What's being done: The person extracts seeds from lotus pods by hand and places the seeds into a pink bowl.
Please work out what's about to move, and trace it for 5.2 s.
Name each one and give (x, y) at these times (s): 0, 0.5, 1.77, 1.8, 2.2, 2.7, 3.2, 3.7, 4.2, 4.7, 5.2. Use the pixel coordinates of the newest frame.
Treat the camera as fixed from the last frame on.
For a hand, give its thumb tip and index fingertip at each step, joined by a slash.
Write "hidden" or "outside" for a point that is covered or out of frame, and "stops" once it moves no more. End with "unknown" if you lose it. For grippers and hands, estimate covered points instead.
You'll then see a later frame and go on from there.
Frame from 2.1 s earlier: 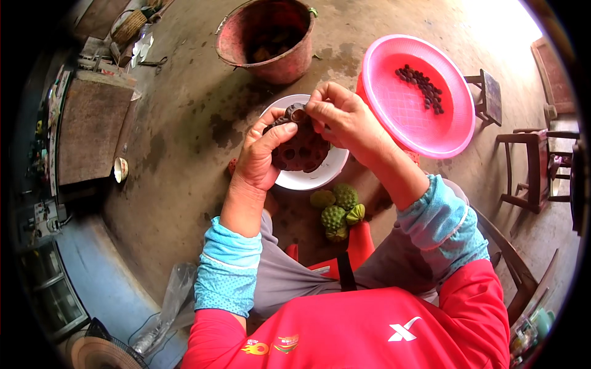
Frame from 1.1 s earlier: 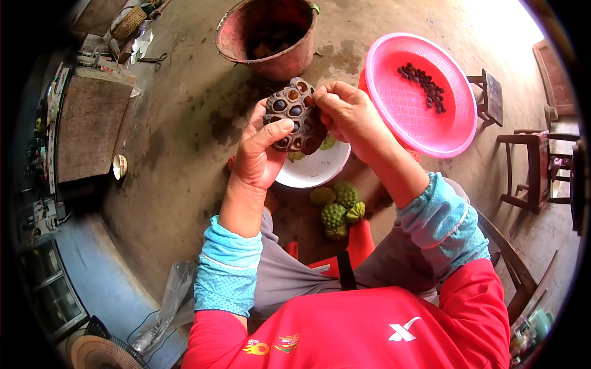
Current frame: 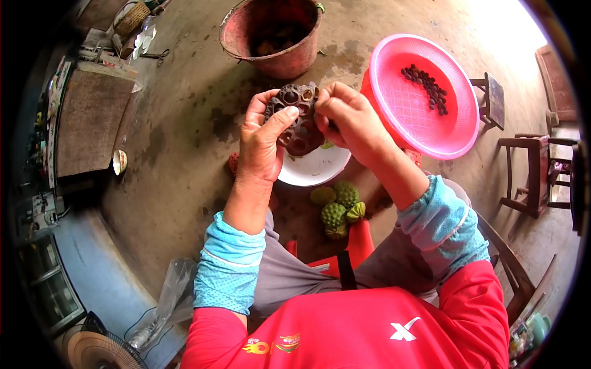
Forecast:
dried brown lotus pod: (295, 118) (301, 136) (307, 112) (306, 111) (298, 109) (301, 131) (307, 133) (310, 115) (304, 115) (297, 111) (294, 102)
handful of dark lotus seeds: hidden hidden (337, 111) (340, 111) (339, 117) (346, 112) (352, 108) (359, 104) (335, 109) (339, 121) (330, 109)
left hand: (292, 107)/(282, 92) (304, 117)/(297, 105) (307, 118)/(304, 97) (306, 118)/(302, 94) (283, 105)/(282, 92) (289, 120)/(287, 112) (293, 119)/(291, 107) (300, 117)/(297, 95) (296, 116)/(284, 92) (288, 108)/(279, 93) (287, 104)/(272, 92)
right hand: (318, 101)/(322, 105) (302, 104)/(315, 108) (327, 94)/(325, 99) (329, 92)/(327, 96) (327, 86)/(325, 93) (298, 115)/(306, 109) (313, 94)/(312, 101) (351, 79)/(344, 77) (312, 114)/(316, 106) (324, 91)/(322, 96) (307, 110)/(312, 111)

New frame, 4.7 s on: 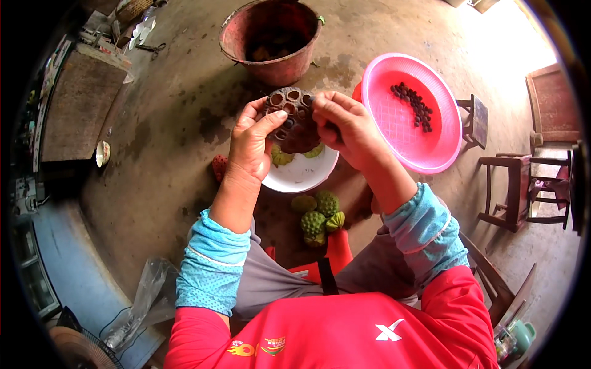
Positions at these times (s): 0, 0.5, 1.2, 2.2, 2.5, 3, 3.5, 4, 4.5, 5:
dried brown lotus pod: (293, 117) (291, 108) (301, 111) (302, 117) (277, 38) hidden hidden hidden hidden hidden
green lotus pod: (282, 157) (282, 157) (282, 157) (282, 157) (282, 157) (285, 152) (286, 152) (309, 144) (305, 129) (289, 118)
handful of dark lotus seeds: (332, 130) (324, 118) (370, 110) hidden hidden hidden hidden hidden hidden hidden
left hand: (284, 113)/(277, 98) (284, 109)/(270, 96) (285, 109)/(275, 95) (284, 116)/(280, 102) (254, 47)/(254, 45) (283, 156)/(279, 144) (283, 154)/(276, 141) (293, 143)/(294, 140) (282, 116)/(302, 108) (279, 116)/(278, 99)
right hand: (322, 100)/(318, 105) (303, 116)/(307, 118) (366, 78)/(361, 83) (358, 123)/(359, 119) (348, 135)/(348, 127) (358, 145)/(357, 132) (355, 164)/(354, 152) (350, 149)/(351, 139) (320, 128)/(319, 114) (306, 112)/(307, 102)

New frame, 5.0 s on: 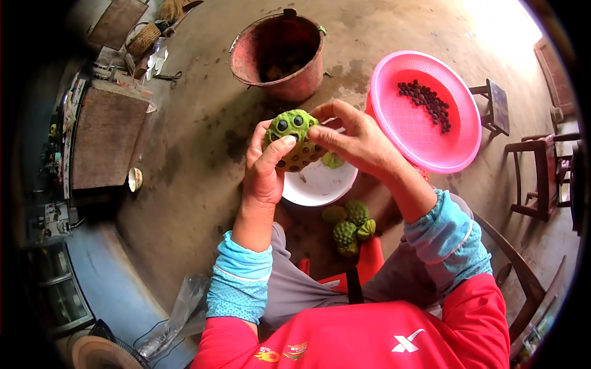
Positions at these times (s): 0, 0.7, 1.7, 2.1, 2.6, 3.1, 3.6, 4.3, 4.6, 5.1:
green lotus pod: (295, 140) (312, 161) (312, 150) (306, 148) (310, 156) (316, 143) (302, 137) (314, 156) (313, 140) (310, 150)
handful of dark lotus seeds: hidden hidden hidden hidden hidden (358, 131) (357, 131) (354, 133) (353, 133) (346, 140)
left hand: (289, 138)/(288, 121) (314, 158)/(308, 139) (302, 142)/(300, 126) (309, 143)/(307, 135) (312, 152)/(316, 140) (307, 151)/(307, 120) (299, 132)/(291, 118) (318, 154)/(315, 141) (304, 134)/(300, 119) (312, 145)/(307, 137)
right hand: (314, 131)/(316, 119) (316, 133)/(317, 139) (347, 98)/(341, 109) (309, 138)/(329, 134) (317, 143)/(330, 146) (353, 111)/(342, 110) (322, 131)/(324, 127) (322, 136)/(329, 131) (341, 112)/(335, 123) (305, 146)/(331, 139)

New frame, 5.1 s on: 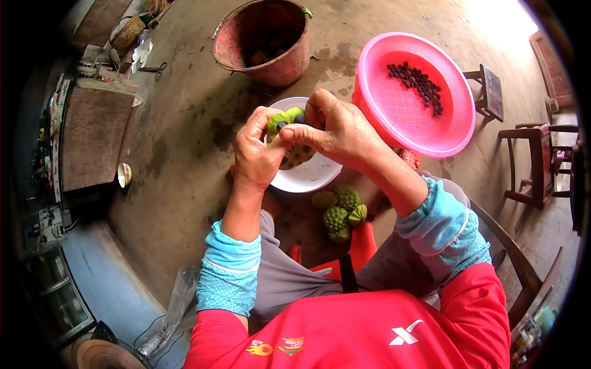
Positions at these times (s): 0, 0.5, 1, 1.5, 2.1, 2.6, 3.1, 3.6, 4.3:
green lotus pod: (291, 135) (287, 125) (285, 127) (299, 126) (283, 112) (280, 120) (276, 123) (273, 121) (283, 113)
left hand: (295, 129)/(289, 121) (288, 124)/(286, 106) (295, 129)/(290, 117) (311, 141)/(301, 108) (263, 106)/(267, 96) (286, 123)/(268, 98) (276, 122)/(264, 95) (256, 116)/(261, 102) (286, 124)/(270, 104)
right hand: (286, 130)/(315, 122) (313, 106)/(309, 118) (291, 119)/(308, 111) (314, 103)/(317, 110) (317, 96)/(314, 103) (295, 118)/(307, 124) (309, 94)/(311, 117) (397, 83)/(407, 79) (297, 130)/(317, 120)

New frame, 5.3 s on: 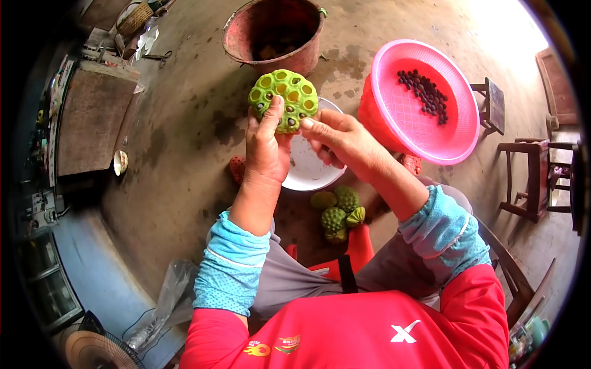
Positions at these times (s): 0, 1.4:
left hand: (274, 98)/(275, 87) (289, 109)/(277, 82)
right hand: (307, 121)/(310, 136) (301, 127)/(320, 129)

